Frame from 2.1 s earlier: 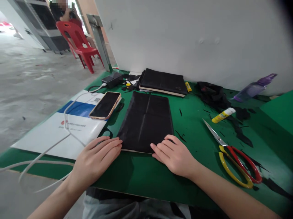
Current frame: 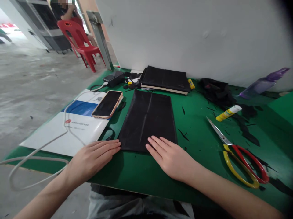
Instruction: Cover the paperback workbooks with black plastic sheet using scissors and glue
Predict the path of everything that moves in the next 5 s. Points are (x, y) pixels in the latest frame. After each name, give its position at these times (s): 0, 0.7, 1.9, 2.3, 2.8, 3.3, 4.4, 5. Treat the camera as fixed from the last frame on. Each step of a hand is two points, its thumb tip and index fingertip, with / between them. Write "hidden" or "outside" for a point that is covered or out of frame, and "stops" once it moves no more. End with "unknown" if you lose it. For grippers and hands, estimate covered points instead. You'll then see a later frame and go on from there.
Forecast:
black plastic sheet covering a workbook: (149, 120) (151, 119) (159, 117) stops
left hand: (112, 154)/(121, 149) (138, 145)/(135, 126) (139, 137)/(138, 125) (141, 129)/(140, 116) (160, 114)/(154, 103) (149, 110)/(145, 102) (137, 139)/(144, 138) (137, 140)/(140, 138)
right hand: (157, 157)/(147, 146) (149, 168)/(144, 141) (175, 124)/(178, 115) (177, 122)/(178, 113) (175, 124)/(172, 114) (192, 123)/(186, 115) (158, 144)/(155, 141) (164, 144)/(159, 143)

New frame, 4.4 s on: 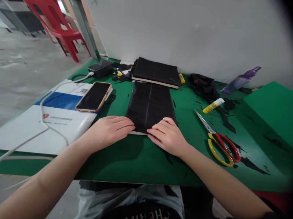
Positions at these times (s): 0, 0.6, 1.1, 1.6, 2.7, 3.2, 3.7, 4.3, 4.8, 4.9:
yellow and white glue stick: (213, 106) (213, 106) (213, 106) (213, 106) hidden (158, 116) (139, 127) (175, 111) (140, 92) (139, 88)
left hand: (129, 132)/(136, 130) (129, 133)/(133, 131) (126, 133)/(132, 131) (125, 131)/(129, 131) (126, 133)/(126, 133) stops
right hand: (150, 135)/(148, 133) (156, 135)/(151, 134) (160, 135)/(153, 133) (161, 136)/(157, 137) unknown

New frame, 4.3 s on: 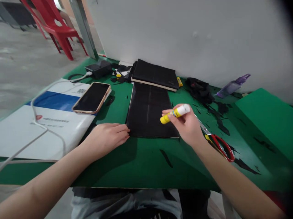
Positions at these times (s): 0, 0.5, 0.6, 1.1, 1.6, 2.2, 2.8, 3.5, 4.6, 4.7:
yellow and white glue stick: (175, 114) (139, 94) (138, 90) (136, 79) (135, 77) (137, 76) (136, 99) (134, 93) (134, 80) (135, 79)
left hand: (129, 135)/(126, 137) (127, 132)/(127, 137) (126, 132)/(127, 137) (124, 133)/(125, 138) (128, 136)/(126, 139) (131, 134)/(126, 139) (130, 134)/(125, 138) (133, 142)/(129, 138) stops
right hand: (169, 117)/(173, 110) (134, 98)/(137, 93) (135, 93)/(137, 88) (133, 82)/(136, 78) (132, 79)/(136, 76) (133, 77)/(136, 74) (131, 102)/(137, 100) (129, 96)/(134, 93) (131, 82)/(134, 78) (131, 81)/(135, 77)

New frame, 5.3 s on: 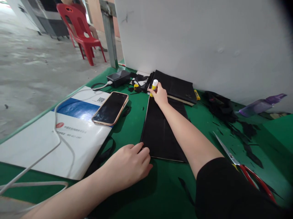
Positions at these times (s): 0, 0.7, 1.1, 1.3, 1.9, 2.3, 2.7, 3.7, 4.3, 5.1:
yellow and white glue stick: (153, 88) (155, 89) (170, 94) (176, 95) (185, 98) (170, 93) (156, 89) (149, 88) (151, 93) (154, 93)
left hand: (150, 162)/(144, 161) (147, 158)/(145, 155) (147, 158)/(144, 155) (147, 158)/(144, 156) (148, 156)/(144, 157) (147, 155)/(143, 158) stops
right hand: (150, 89)/(153, 86) (151, 90)/(155, 89) (167, 93)/(171, 94) (173, 95)/(177, 96) (182, 97)/(186, 98) (167, 93)/(170, 94) (153, 89)/(157, 89) (146, 89)/(150, 88) (148, 94)/(151, 93) (151, 94)/(154, 94)

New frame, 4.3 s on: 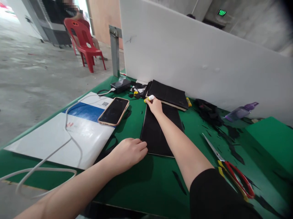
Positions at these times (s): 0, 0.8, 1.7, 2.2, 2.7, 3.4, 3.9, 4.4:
yellow and white glue stick: (149, 99) (152, 99) (149, 123) (156, 139) (153, 121) (151, 98) (151, 95) (148, 94)
right hand: (146, 100)/(149, 99) (149, 100)/(151, 100) (144, 126)/(148, 125) (149, 145)/(154, 144) (147, 124)/(151, 123) (148, 99)/(150, 97) (148, 96)/(150, 95) (145, 96)/(149, 95)

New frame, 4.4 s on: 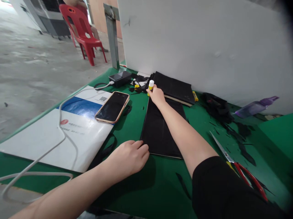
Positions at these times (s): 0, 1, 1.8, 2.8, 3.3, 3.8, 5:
yellow and white glue stick: (150, 88) (155, 95) (149, 92) (199, 150) (202, 141) (206, 143) (206, 143)
right hand: (147, 90)/(151, 89) (151, 96)/(154, 96) (146, 96)/(147, 92) (193, 153)/(197, 154) (200, 140)/(205, 140) (190, 158)/(186, 154) (187, 160)/(183, 156)

